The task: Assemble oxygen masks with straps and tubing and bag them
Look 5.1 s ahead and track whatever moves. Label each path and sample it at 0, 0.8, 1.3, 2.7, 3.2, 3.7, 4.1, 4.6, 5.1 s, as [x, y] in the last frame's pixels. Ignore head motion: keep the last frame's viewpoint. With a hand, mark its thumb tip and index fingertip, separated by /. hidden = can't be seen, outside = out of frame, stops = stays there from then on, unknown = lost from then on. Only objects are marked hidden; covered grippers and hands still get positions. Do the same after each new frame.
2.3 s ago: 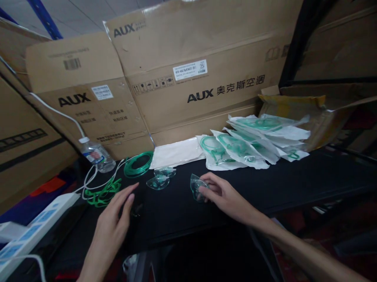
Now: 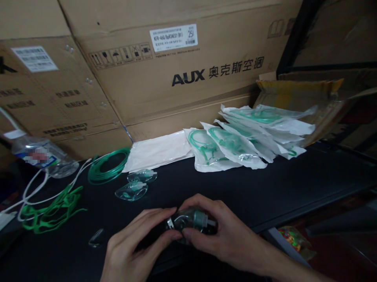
clear green oxygen mask: [190, 223] [186, 224] [187, 227] [178, 206] [177, 206] [178, 204] [177, 208] stops
small metal nose clip: [170, 224] [166, 227] [168, 226] [165, 206] hidden hidden hidden hidden hidden
left hand: [174, 231]/[175, 214] [174, 231]/[176, 222] [166, 231]/[176, 219] [161, 212]/[162, 204] [164, 213]/[163, 198] [170, 217]/[167, 202] [168, 215]/[166, 203] [169, 224]/[166, 211] [170, 222]/[167, 210]
right hand: [183, 235]/[178, 221] [182, 235]/[179, 223] [177, 237]/[170, 228] [176, 221]/[170, 206] [174, 217]/[168, 211] [176, 216]/[166, 211] [174, 220]/[170, 218] [172, 223]/[166, 216] [171, 226]/[167, 215]

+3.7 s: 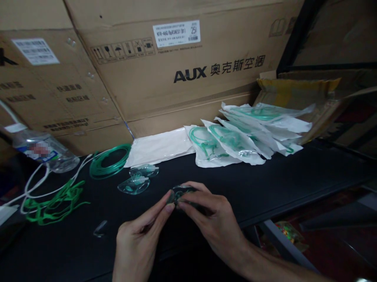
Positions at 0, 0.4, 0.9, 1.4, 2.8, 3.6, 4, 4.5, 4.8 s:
clear green oxygen mask: [181, 196] [180, 199] [178, 200] [179, 199] [192, 206] [181, 203] [179, 202] [184, 205] [183, 214]
small metal nose clip: hidden hidden hidden hidden [179, 208] [169, 203] [166, 200] [175, 206] [173, 218]
left hand: [172, 208]/[169, 195] [171, 206]/[169, 195] [172, 214]/[169, 203] [173, 212]/[170, 202] [178, 205]/[184, 207] [172, 201]/[184, 193] [173, 201]/[180, 191] [144, 200]/[147, 191] [73, 211]/[67, 208]
right hand: [178, 207]/[170, 201] [178, 210]/[174, 207] [176, 212]/[170, 206] [175, 214]/[171, 205] [190, 182]/[190, 202] [187, 211]/[187, 201] [185, 210]/[191, 202] [183, 215]/[181, 200] [181, 215]/[179, 204]

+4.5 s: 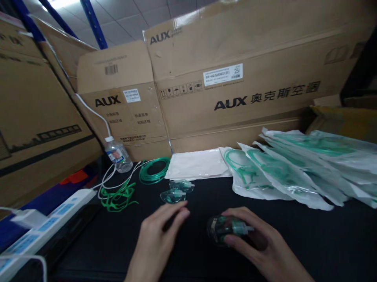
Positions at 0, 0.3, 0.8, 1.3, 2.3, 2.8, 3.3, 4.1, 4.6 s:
clear green oxygen mask: [223, 230] [221, 241] [222, 240] [234, 236] [310, 211] [345, 214] [263, 210] [257, 214] [254, 214]
small metal nose clip: [213, 229] [211, 241] [213, 241] [226, 233] hidden hidden hidden hidden hidden
green elastic strap: hidden [117, 200] [107, 180] [145, 191] [254, 222] [198, 222] [225, 237] [229, 249] [227, 251]
left hand: [186, 213]/[187, 205] [131, 205]/[126, 201] [106, 163]/[102, 165] unknown
right hand: [223, 241]/[219, 224] [220, 241]/[217, 228] [221, 235]/[219, 228] [238, 225]/[229, 229] [324, 199]/[294, 205] [363, 204]/[331, 205] [271, 199]/[255, 204] [259, 207]/[254, 213] [249, 215]/[252, 214]

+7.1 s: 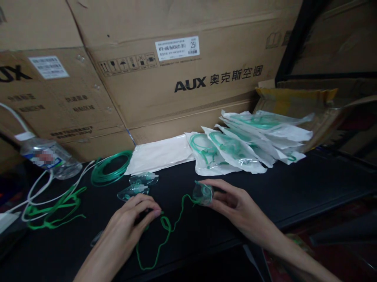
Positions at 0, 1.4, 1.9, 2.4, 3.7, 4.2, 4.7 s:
clear green oxygen mask: [203, 193] [202, 198] [202, 206] [202, 206] [201, 204] [198, 202] [195, 198]
small metal nose clip: hidden [208, 208] [207, 214] hidden [203, 217] hidden hidden
green elastic strap: [166, 226] [179, 232] [178, 236] [190, 242] [184, 216] [190, 193] [190, 184]
left hand: [159, 213]/[160, 215] [185, 193]/[189, 195] [191, 200]/[195, 190] [194, 212]/[203, 198] [190, 205]/[195, 199] [197, 202]/[204, 199] [192, 200]/[202, 196]
right hand: [205, 203]/[199, 185] [203, 227]/[197, 198] [202, 244]/[199, 196] [203, 210]/[197, 209] [201, 213]/[198, 181] [202, 211]/[197, 198] [199, 215]/[199, 191]

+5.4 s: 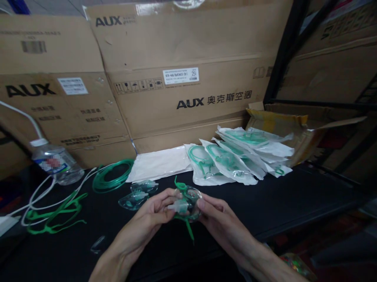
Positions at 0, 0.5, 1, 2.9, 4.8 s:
clear green oxygen mask: [188, 204] [191, 210] [192, 218] [193, 221] [191, 223]
green elastic strap: [183, 196] [177, 198] [183, 202] [183, 207] [181, 208]
coil of green tubing: hidden hidden [119, 169] [110, 170] [44, 79]
left hand: [181, 213]/[184, 199] [160, 191]/[164, 192] [126, 175]/[125, 171] [97, 162]/[92, 160] [13, 87]/[27, 89]
right hand: [196, 203]/[184, 197] [198, 208]/[191, 207] [200, 213]/[194, 218] [199, 218]/[193, 223] [198, 221]/[192, 224]

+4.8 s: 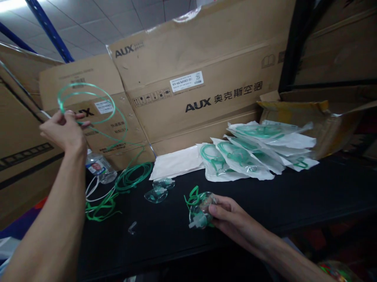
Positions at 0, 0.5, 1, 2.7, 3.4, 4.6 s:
clear green oxygen mask: [202, 211] [203, 213] [203, 215] [211, 208] [273, 204] [230, 222]
green elastic strap: [193, 198] [192, 201] [191, 203] [196, 202] [249, 192] [239, 205]
coil of green tubing: [88, 106] [119, 141] [139, 168] [90, 79] [211, 210] [209, 209]
left hand: [72, 115]/[79, 115] [105, 137]/[102, 136] [134, 164]/[130, 163] [82, 70]/[85, 75] [217, 244]/[219, 231] [186, 232]/[194, 236]
right hand: [208, 209]/[203, 212] [208, 211]/[202, 212] [208, 212]/[204, 216] [222, 203]/[215, 207] [277, 195]/[275, 197] [225, 239]/[227, 245]

